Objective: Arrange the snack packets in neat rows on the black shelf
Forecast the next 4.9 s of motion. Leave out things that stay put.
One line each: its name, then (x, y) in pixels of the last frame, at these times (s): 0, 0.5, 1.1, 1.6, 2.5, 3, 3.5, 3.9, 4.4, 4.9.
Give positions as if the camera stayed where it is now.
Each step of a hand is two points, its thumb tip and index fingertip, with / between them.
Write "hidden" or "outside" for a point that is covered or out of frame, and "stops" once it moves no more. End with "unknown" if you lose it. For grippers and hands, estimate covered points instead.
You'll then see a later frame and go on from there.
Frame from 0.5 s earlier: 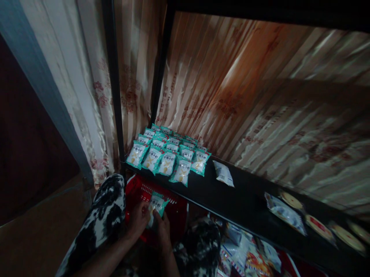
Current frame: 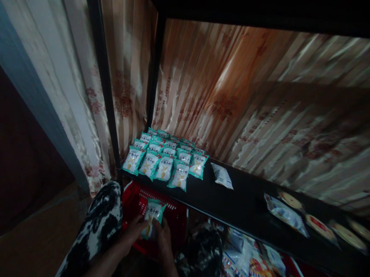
teal and white snack packet: (153, 217) (160, 220) (173, 220) (195, 211) (207, 191) (206, 183) (206, 176) (203, 173) stops
right hand: (156, 219)/(155, 215) (164, 221)/(160, 218) (177, 226)/(173, 218) (196, 220)/(197, 212) (209, 195)/(209, 192) (208, 187)/(208, 185) (206, 180)/(206, 178) (205, 176)/(204, 174) (203, 174)/(203, 172) unknown

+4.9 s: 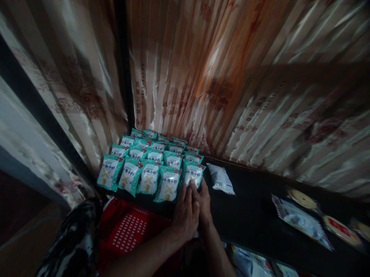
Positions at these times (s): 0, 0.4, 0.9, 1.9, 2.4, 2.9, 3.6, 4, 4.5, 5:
left hand: (197, 202)/(191, 188) (198, 203)/(191, 186) (199, 204)/(191, 187) (140, 194)/(141, 178) (126, 187)/(119, 171) (126, 185)/(119, 170) (127, 185)/(119, 170) (125, 185)/(119, 169) stops

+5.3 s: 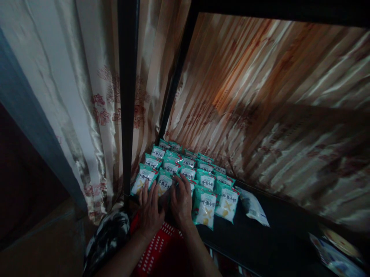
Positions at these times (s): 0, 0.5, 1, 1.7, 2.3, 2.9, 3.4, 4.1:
right hand: (175, 186)/(173, 177) (181, 186)/(180, 176) (180, 187)/(180, 176) (171, 171)/(171, 164) (175, 163)/(174, 158) (171, 157)/(170, 155) (172, 158)/(170, 157) (168, 160)/(168, 156)

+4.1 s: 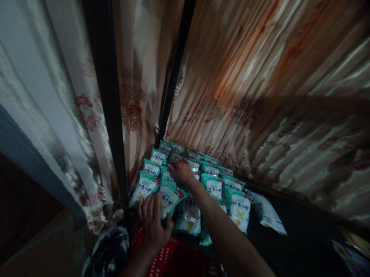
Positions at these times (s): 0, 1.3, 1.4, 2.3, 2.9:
teal and white snack packet: (169, 200) (168, 197) (168, 197) (175, 210) (179, 214)
left hand: (166, 213)/(160, 195) (164, 209)/(159, 191) (164, 209)/(159, 192) (174, 223)/(168, 203) (169, 218)/(171, 203)
right hand: (169, 165)/(170, 161) (174, 154)/(174, 157) (173, 155)/(174, 158) (195, 207)/(193, 193) (200, 212)/(197, 194)

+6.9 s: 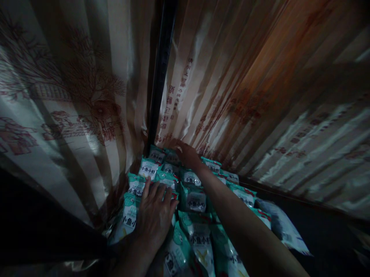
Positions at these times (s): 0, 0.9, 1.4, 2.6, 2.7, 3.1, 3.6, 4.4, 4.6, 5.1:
teal and white snack packet: (173, 258) outside outside outside outside outside outside stops
left hand: (177, 197)/(174, 190) (181, 232)/(185, 219) (172, 227)/(178, 220) (162, 233)/(174, 220) (166, 231)/(177, 221) (184, 218)/(190, 213) (193, 229)/(193, 213) (201, 226)/(194, 205) (201, 220)/(193, 200) (202, 217)/(195, 198)
right hand: (177, 150)/(175, 143) (174, 172)/(175, 168) (165, 176)/(161, 170) (165, 220)/(159, 206) (179, 223)/(171, 206) (209, 208)/(197, 194) (212, 227)/(201, 206) (199, 188)/(192, 178) (190, 176)/(185, 171) (193, 176)/(189, 173)

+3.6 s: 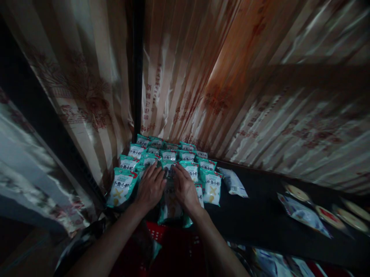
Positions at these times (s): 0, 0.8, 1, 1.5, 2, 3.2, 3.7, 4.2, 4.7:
teal and white snack packet: (140, 183) (142, 184) (141, 183) (141, 181) (141, 182) (147, 189) stops
left hand: (165, 180)/(166, 172) (169, 177)/(167, 168) (170, 174)/(167, 165) (171, 173)/(169, 164) (172, 179)/(170, 169) (189, 213)/(194, 198) (195, 210)/(195, 189) (194, 209)/(195, 189) (175, 225)/(179, 207)
right hand: (177, 178)/(171, 168) (171, 157)/(167, 152) (167, 152)/(164, 150) (170, 152)/(168, 152) (181, 159)/(176, 154) (201, 205)/(201, 191) (206, 187)/(203, 176) (207, 188)/(204, 176) (202, 219)/(201, 203)

